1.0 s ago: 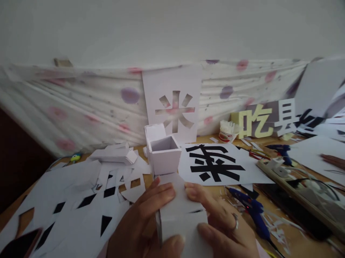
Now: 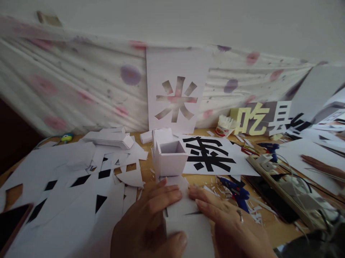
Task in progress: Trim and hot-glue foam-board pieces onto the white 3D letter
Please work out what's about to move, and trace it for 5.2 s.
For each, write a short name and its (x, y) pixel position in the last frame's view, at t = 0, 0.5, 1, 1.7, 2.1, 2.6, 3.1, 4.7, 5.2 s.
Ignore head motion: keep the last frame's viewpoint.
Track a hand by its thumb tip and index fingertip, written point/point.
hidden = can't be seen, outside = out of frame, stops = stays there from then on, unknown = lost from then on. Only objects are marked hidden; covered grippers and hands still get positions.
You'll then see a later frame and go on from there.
white 3D foam-board letter: (174, 184) (174, 183) (171, 181) (170, 177) (169, 185) (167, 179) (169, 180) (173, 163) (178, 166)
small white foam-board square: (189, 235) (191, 234) (188, 231) (181, 218) (174, 173) (172, 158) (173, 161) (157, 148) (173, 150)
left hand: (174, 230)/(177, 196) (175, 225)/(176, 195) (177, 224)/(177, 191) (166, 212)/(170, 184) (160, 182)/(169, 170) (163, 172)/(168, 154) (163, 176)/(169, 157) (144, 131)/(152, 132) (167, 132)/(169, 137)
right hand: outside/(200, 205) (208, 257)/(200, 199) outside/(198, 197) (191, 226)/(191, 207) (182, 183)/(179, 165) (179, 172)/(180, 150) (180, 173)/(181, 152) (178, 161)/(177, 127) (182, 160)/(174, 130)

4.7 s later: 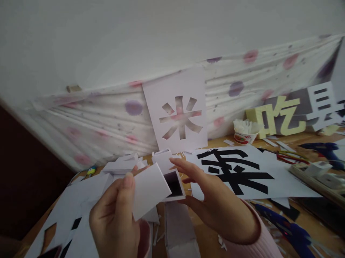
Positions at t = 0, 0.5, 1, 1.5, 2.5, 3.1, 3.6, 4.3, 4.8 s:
white 3D foam-board letter: (174, 203) (177, 209) (174, 203) (170, 205) (157, 201) (158, 202) (166, 202) (170, 180) (169, 176)
small white foam-board square: (149, 190) (168, 190) (166, 190) (167, 188) (173, 188) (171, 191) (169, 192) (176, 208) (182, 213)
left hand: (132, 174)/(144, 171) (158, 170)/(164, 173) (173, 202)/(163, 173) (173, 196)/(162, 173) (183, 200)/(163, 175) (180, 202)/(162, 177) (175, 201)/(162, 177) (185, 215)/(165, 187) (195, 237)/(153, 174)
right hand: (183, 195)/(170, 159) (187, 194)/(168, 163) (184, 196)/(169, 162) (183, 195)/(167, 166) (187, 192)/(172, 166) (188, 191)/(168, 167) (184, 196)/(170, 169) (188, 205)/(174, 173) (201, 196)/(180, 180)

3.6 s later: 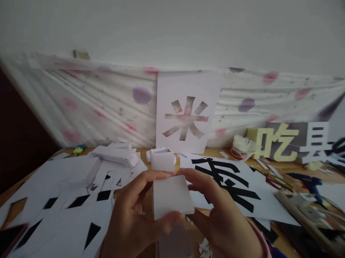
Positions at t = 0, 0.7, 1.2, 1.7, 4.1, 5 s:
white 3D foam-board letter: (168, 208) (176, 184) (179, 180) (175, 177) (169, 240) (182, 252)
small white foam-board square: (172, 197) (180, 218) (190, 226) (182, 222) (203, 230) (217, 251)
left hand: (180, 210)/(170, 179) (191, 229)/(172, 192) (202, 257)/(167, 176) (197, 245)/(182, 207) (217, 250)/(195, 209) outside/(213, 216)
right hand: (184, 203)/(179, 172) (189, 214)/(183, 177) (205, 208)/(193, 188) (203, 207)/(186, 187) unknown

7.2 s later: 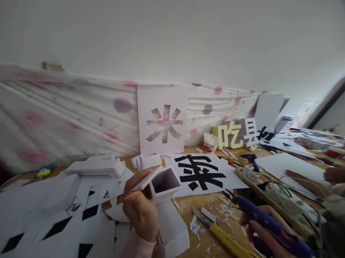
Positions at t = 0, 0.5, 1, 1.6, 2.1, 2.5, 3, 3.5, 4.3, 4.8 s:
white 3D foam-board letter: (163, 204) (172, 211) (179, 210) (179, 207) (174, 202) (176, 198) (154, 139) (143, 145) (175, 226) (150, 201)
small white foam-board square: (148, 178) (162, 169) (179, 176) (183, 184) (177, 190) (181, 193) (185, 160) (167, 187) (170, 177) (165, 187)
blue hot glue gun: hidden (248, 216) (246, 211) (245, 202) (255, 206) (263, 207) (332, 231) (320, 239) (257, 191) (236, 195)
left hand: (123, 188)/(151, 172) (154, 173)/(157, 165) (167, 218)/(183, 191) (199, 238)/(186, 194) (178, 199)/(177, 195) (178, 212)/(182, 201) (181, 177)/(176, 186) (165, 175)/(170, 184) (190, 222)/(170, 187) (167, 205)/(167, 196)

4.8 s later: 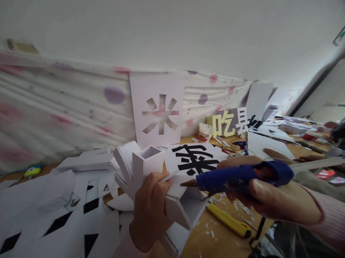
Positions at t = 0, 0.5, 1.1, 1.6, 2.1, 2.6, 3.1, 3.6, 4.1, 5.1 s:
white 3D foam-board letter: (156, 190) (154, 193) (156, 192) (157, 193) (158, 194) (160, 196) stops
blue hot glue gun: (243, 177) (245, 183) (248, 192) (250, 187) (248, 182) (248, 178) (251, 177) (254, 177) (257, 177) (261, 183)
left hand: (174, 192)/(173, 184) (171, 192)/(172, 184) (173, 195)/(174, 185) (174, 195)/(174, 185) (175, 197)/(174, 185) (177, 199)/(175, 186) stops

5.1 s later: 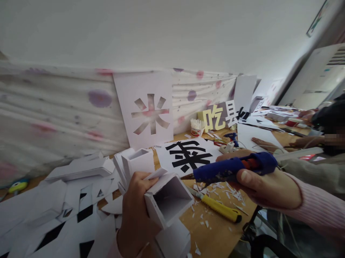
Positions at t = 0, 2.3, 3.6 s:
blue hot glue gun: (233, 169) (259, 197) hidden
right hand: (236, 174)/(220, 180) (267, 223)/(240, 202) unknown

